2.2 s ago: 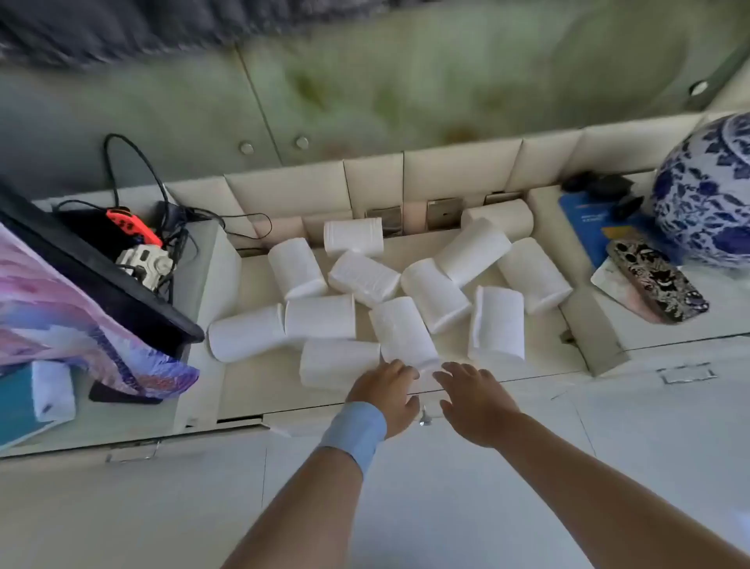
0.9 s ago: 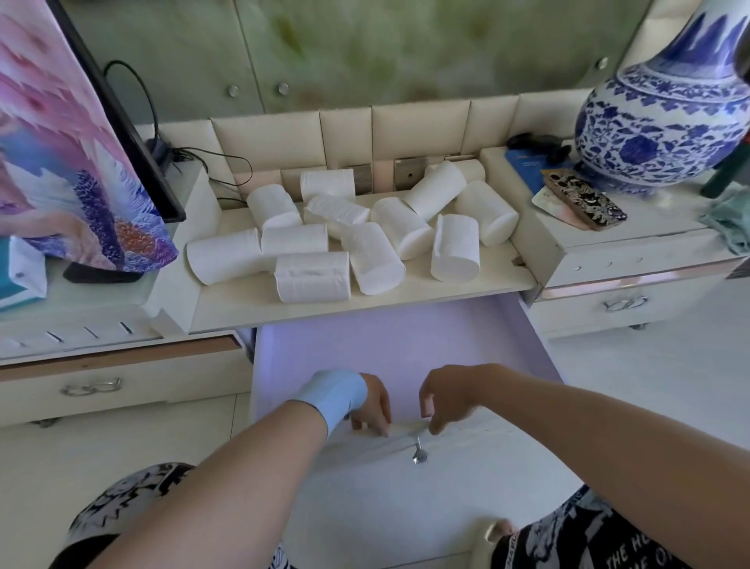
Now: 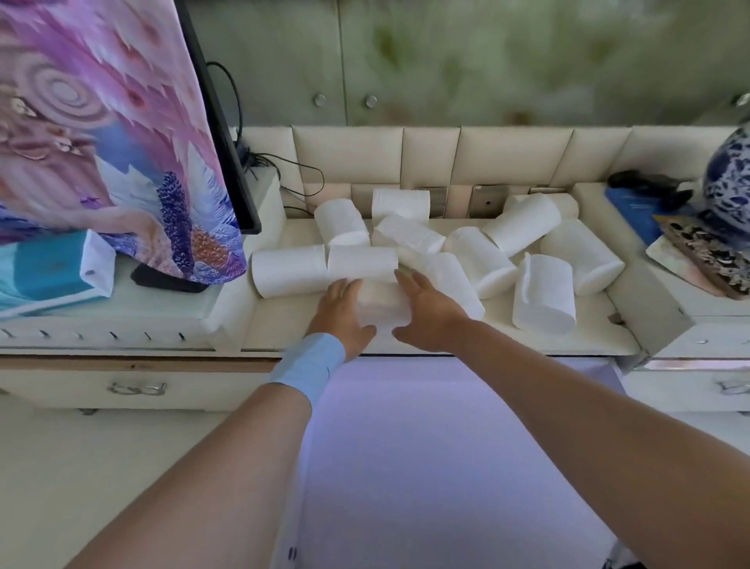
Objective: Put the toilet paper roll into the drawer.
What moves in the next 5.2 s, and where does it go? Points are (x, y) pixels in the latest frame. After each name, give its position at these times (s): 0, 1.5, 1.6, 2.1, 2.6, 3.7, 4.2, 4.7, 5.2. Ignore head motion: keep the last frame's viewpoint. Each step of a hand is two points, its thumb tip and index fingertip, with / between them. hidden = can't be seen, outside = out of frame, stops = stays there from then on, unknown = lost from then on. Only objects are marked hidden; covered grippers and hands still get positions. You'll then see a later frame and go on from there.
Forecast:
white toilet paper roll: (380, 303) (331, 384) (330, 383) (338, 411) (338, 411) (376, 389) (349, 399) (337, 398) (333, 386)
white toilet paper roll: (452, 285) (452, 285) (452, 285) (452, 285) (438, 283) (448, 421) (406, 401) (375, 399) (371, 393)
left hand: (371, 324)/(356, 278) (321, 408)/(330, 386) (321, 409)/(332, 386) (354, 338)/(345, 357) (432, 303)/(419, 283) (399, 423)/(402, 391) (346, 404)/(362, 372) (347, 431)/(342, 378) (355, 410)/(341, 379)
right hand: (398, 328)/(397, 267) (322, 423)/(338, 421) (321, 421)/(340, 408) (404, 336)/(388, 334) (453, 300)/(465, 282) (428, 432)/(454, 405) (386, 403)/(429, 381) (363, 395)/(404, 369) (357, 437)/(394, 367)

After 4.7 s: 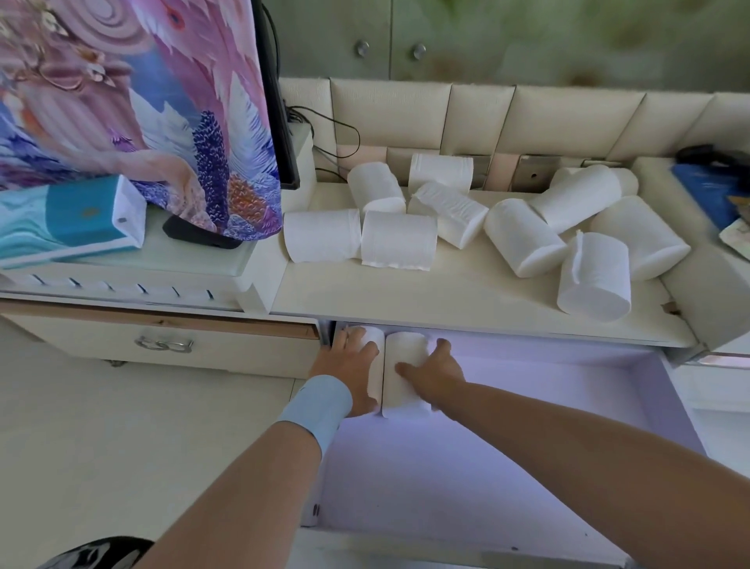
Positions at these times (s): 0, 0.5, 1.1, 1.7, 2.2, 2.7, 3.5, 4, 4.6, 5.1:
white toilet paper roll: (594, 276) (594, 276) (594, 276) (588, 279) (529, 320) (480, 403) (447, 376) (459, 375) stops
white toilet paper roll: (398, 241) (398, 241) (398, 241) (398, 241) (398, 241) (398, 241) (398, 241) (398, 241) (402, 239) (411, 290)
left hand: (376, 403)/(373, 349) (387, 383)/(372, 350) (538, 270)/(533, 269) (588, 279)/(567, 279) (522, 316)/(508, 308) (433, 366)/(424, 353) (414, 386)/(420, 352) (427, 336)/(428, 328) (390, 246)/(367, 221) (399, 258)/(385, 253)
right hand: (395, 369)/(437, 346) (387, 410)/(427, 343) (586, 276)/(563, 265) (581, 286)/(590, 299) (520, 310)/(519, 325) (463, 412)/(480, 384) (442, 423)/(465, 348) (452, 358)/(461, 339) (424, 248)/(435, 234) (403, 285)/(439, 273)

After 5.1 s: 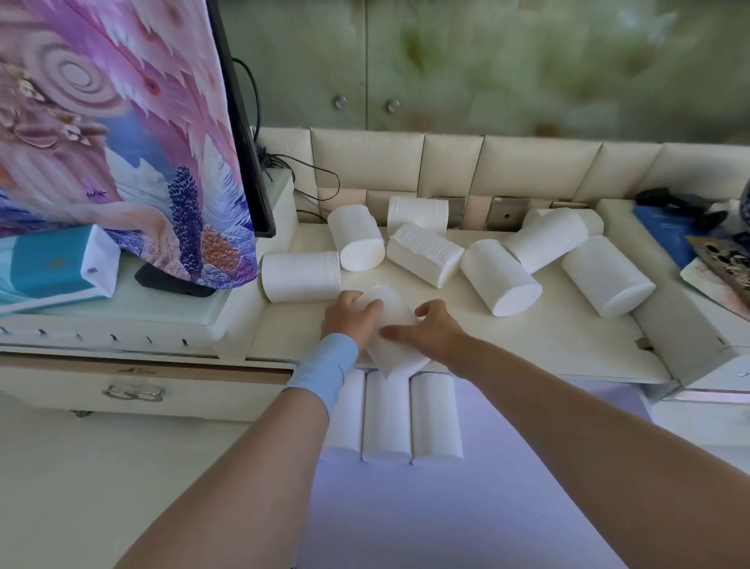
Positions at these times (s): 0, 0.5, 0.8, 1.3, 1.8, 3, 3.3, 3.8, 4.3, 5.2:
white toilet paper roll: (390, 332) (452, 374) (511, 444) (480, 422) (480, 417) (504, 431) stops
white toilet paper roll: (500, 277) (500, 277) (500, 277) (500, 277) (500, 277) (488, 311) (501, 333) (558, 441) (524, 416) (532, 438)
left hand: (376, 301)/(363, 295) (435, 338)/(435, 361) (455, 410)/(442, 390) (440, 432)/(447, 401) (435, 433)/(441, 408) (499, 295)/(467, 308) (497, 321)/(488, 335) (510, 420)/(502, 402) (492, 436)/(499, 405) (542, 381)/(539, 375)
right hand: (380, 330)/(416, 315) (432, 378)/(447, 368) (490, 456)/(511, 430) (464, 427)/(500, 405) (478, 456)/(498, 389) (496, 302)/(510, 320) (510, 331)/(506, 338) (561, 460)/(570, 442) (511, 423)/(544, 412) (579, 369)/(567, 359)

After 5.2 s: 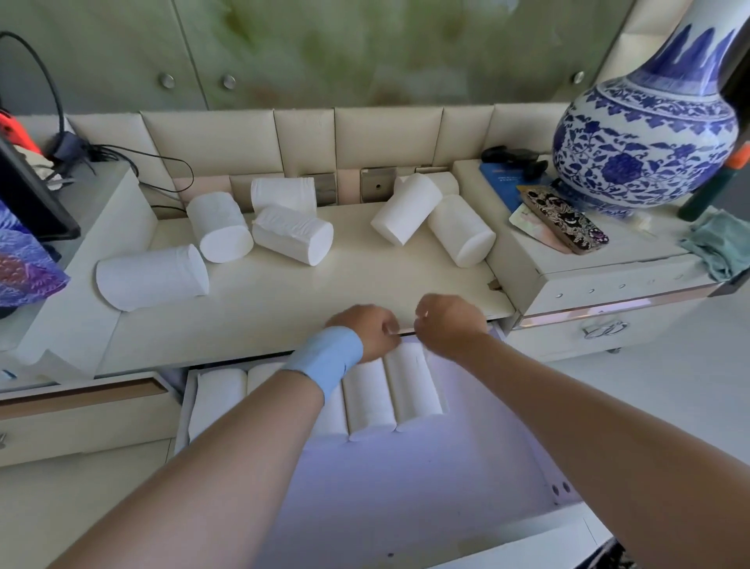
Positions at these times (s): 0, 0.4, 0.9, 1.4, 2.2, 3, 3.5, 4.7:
white toilet paper roll: (461, 230) (456, 221) (452, 227) (448, 240) (451, 327) (449, 369) (458, 371) (458, 371)
white toilet paper roll: (407, 209) (407, 209) (407, 209) (407, 209) (407, 209) (407, 209) (407, 209) (410, 273)
left hand: (396, 335)/(399, 330) (424, 244)/(427, 242) (433, 237)/(442, 246) (429, 232)/(429, 252) (433, 312)/(435, 318) (412, 388)/(415, 362) (415, 308)/(417, 308) (394, 259)/(376, 277)
right hand: (428, 318)/(423, 311) (454, 252)/(472, 224) (433, 236)/(470, 247) (441, 232)/(443, 246) (437, 328)/(434, 335) (439, 378)/(470, 359) (464, 318)/(462, 327) (418, 250)/(436, 260)

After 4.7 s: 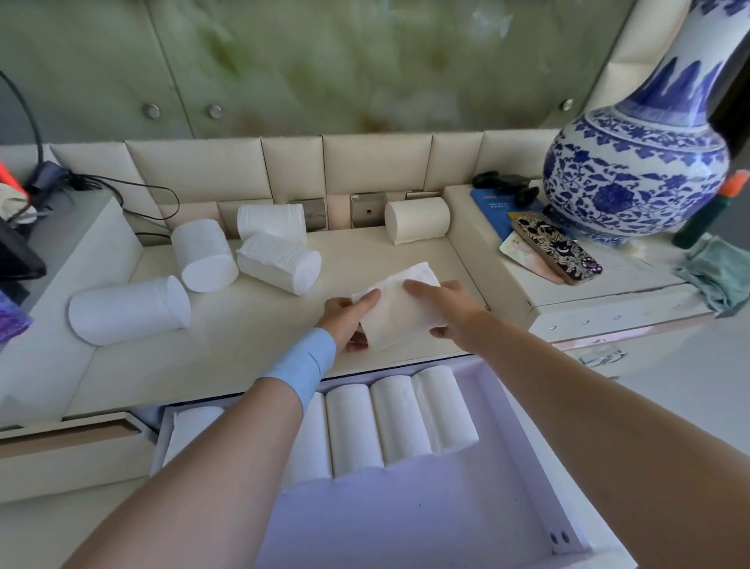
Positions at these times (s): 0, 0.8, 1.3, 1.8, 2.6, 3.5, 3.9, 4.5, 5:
white toilet paper roll: (397, 305) (514, 418) (486, 398) (485, 409) (477, 431) stops
white toilet paper roll: (279, 263) (279, 263) (279, 263) (279, 263) (279, 263) (276, 264) (292, 300) (240, 439) outside
left hand: (379, 293)/(363, 308) (471, 421)/(468, 401) (453, 433)/(456, 397) (455, 444)/(462, 406) (426, 375)/(428, 367) (263, 263)/(255, 251) (267, 299)/(255, 281) (193, 439)/(206, 442) (146, 565)/(158, 551)
right hand: (405, 283)/(424, 293) (483, 416)/(523, 381) (457, 396)/(498, 348) (462, 404)/(498, 356) (457, 368)/(455, 367) (282, 255)/(298, 250) (270, 302)/(290, 308) (194, 458)/(216, 440) outside/(219, 548)

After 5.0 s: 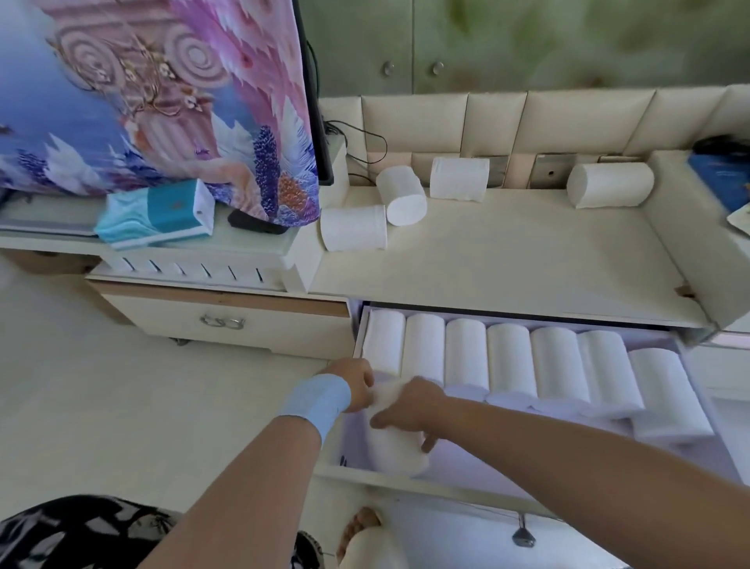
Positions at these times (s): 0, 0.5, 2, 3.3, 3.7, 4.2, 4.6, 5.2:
white toilet paper roll: (396, 432) (376, 429) (375, 435) stops
white toilet paper roll: (354, 228) (354, 228) (384, 265) (438, 435) (423, 443) (426, 453) stops
white toilet paper roll: (401, 195) (401, 195) (401, 195) (401, 195) (401, 195) (401, 195) (403, 194) (415, 227)
left hand: (364, 395)/(369, 391) (365, 394)/(362, 365) (363, 239)/(338, 238) (384, 394)/(398, 376) (392, 390)/(384, 398) (395, 233)/(398, 228) (396, 193)/(388, 186) (411, 212)/(397, 229)
right hand: (372, 423)/(405, 406) (372, 436)/(394, 424) (400, 220)/(399, 233) (401, 428)/(458, 401) (427, 411)/(442, 422) (440, 241)/(434, 246) (418, 205)/(434, 195) (418, 209)/(428, 231)

